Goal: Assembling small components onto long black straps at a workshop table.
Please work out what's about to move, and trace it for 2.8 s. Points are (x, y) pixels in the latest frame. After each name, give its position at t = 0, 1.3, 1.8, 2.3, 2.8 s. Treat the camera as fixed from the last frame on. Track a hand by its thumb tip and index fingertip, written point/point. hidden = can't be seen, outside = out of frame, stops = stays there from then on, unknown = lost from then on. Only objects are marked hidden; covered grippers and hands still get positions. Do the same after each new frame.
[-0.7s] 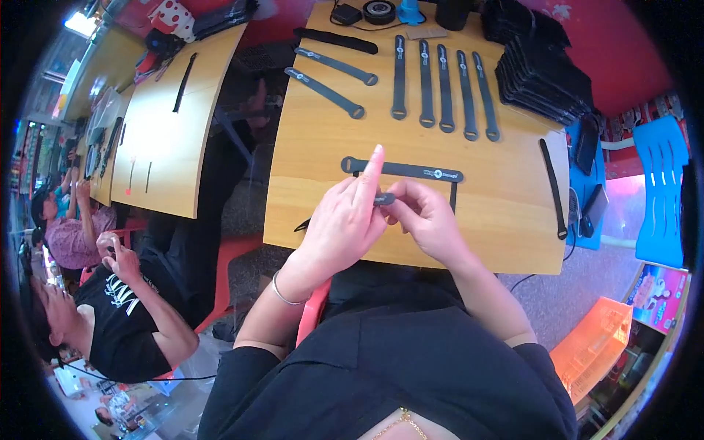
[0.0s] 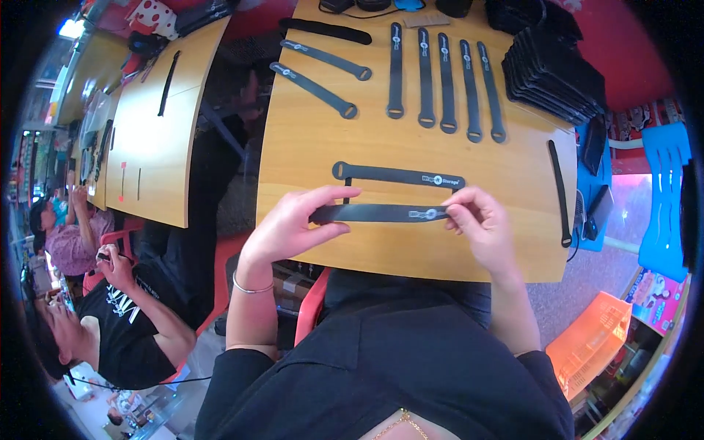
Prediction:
dark gray strap with white logo: (381, 212) (400, 183) stops
left hand: (347, 229)/(358, 189) (335, 175)/(336, 168) stops
right hand: (451, 205)/(449, 206) (471, 189)/(474, 180) (466, 186)/(474, 178) stops

